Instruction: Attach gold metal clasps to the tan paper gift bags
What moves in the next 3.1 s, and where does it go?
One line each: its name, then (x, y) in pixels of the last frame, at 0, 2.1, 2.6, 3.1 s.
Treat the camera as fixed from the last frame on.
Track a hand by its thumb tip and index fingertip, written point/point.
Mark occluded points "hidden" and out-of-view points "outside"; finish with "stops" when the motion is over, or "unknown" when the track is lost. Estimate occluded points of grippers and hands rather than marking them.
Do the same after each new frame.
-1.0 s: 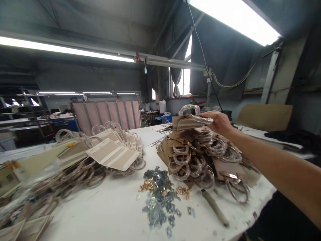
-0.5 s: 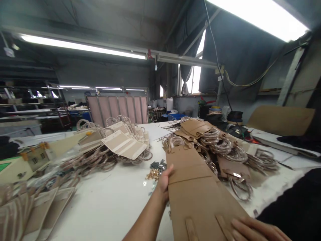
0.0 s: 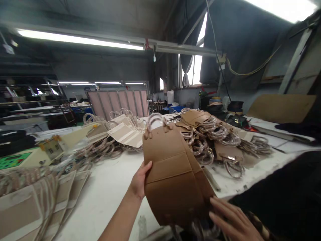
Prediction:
stack of tan gift bags with wrapped handles: (173, 174) (113, 236) (102, 235) (113, 228)
left hand: (154, 164)/(153, 154) (73, 234)/(102, 211) (60, 221)/(75, 198) (79, 220)/(89, 205)

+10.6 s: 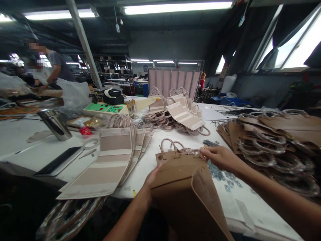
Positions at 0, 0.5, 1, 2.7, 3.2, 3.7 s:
stack of tan gift bags with wrapped handles: (187, 191) (197, 201) (197, 201) (193, 205) stops
small bunch of tan gift bags: hidden hidden hidden hidden (225, 201) (247, 196)
left hand: (163, 162)/(171, 165) (164, 165)/(173, 167) (164, 160)/(174, 162) (172, 182)/(160, 171) (214, 168)/(200, 149) (174, 196)/(165, 186)
right hand: (197, 153)/(207, 165) (235, 211)/(218, 201) (235, 214)/(226, 203) unknown

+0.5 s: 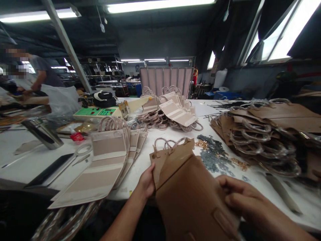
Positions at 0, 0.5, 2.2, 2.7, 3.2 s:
small bunch of tan gift bags: hidden hidden hidden (215, 192) (237, 185)
left hand: (158, 163)/(168, 165) (158, 158)/(168, 160) (167, 179)/(156, 169) (202, 162)/(190, 144) (169, 192)/(160, 184)
right hand: (221, 199)/(206, 192) (226, 203)/(219, 194) unknown

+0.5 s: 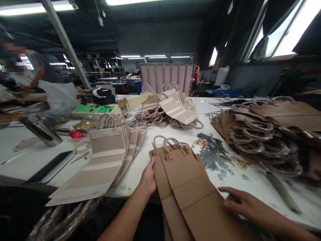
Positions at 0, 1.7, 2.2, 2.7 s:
small bunch of tan gift bags: hidden hidden (214, 191) (236, 184)
left hand: (157, 157)/(167, 159) (165, 178)/(154, 168) (201, 161)/(189, 143) (166, 192)/(158, 183)

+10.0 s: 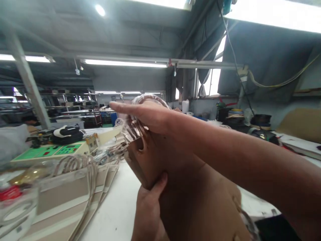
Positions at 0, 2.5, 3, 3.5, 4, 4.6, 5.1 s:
stack of tan gift bags with wrapped handles: (186, 184) (163, 235) outside (163, 228) (159, 207) (159, 198) (160, 210)
left hand: (166, 177)/(160, 167) (129, 227)/(137, 227) unknown

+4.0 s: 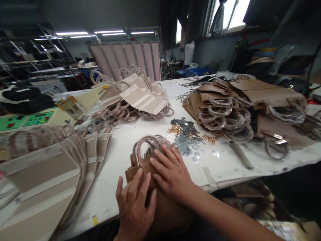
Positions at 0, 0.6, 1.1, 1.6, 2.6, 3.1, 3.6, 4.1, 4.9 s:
stack of tan gift bags with wrapped handles: (158, 191) (158, 179) (160, 186) (161, 201) (155, 214) stops
gold metal clasp: hidden hidden hidden hidden (150, 180) (126, 196) (114, 202) (121, 209) (123, 200)
left hand: (152, 191)/(151, 176) (149, 181)/(149, 166) (146, 181)/(126, 169) (143, 183)/(132, 170) (141, 182)/(141, 183) (135, 184)/(127, 173) (131, 187)/(134, 177) (138, 190)/(137, 180) (136, 179)/(141, 175)
right hand: (157, 180)/(150, 163) (167, 167)/(162, 153) (207, 139)/(208, 138) unknown

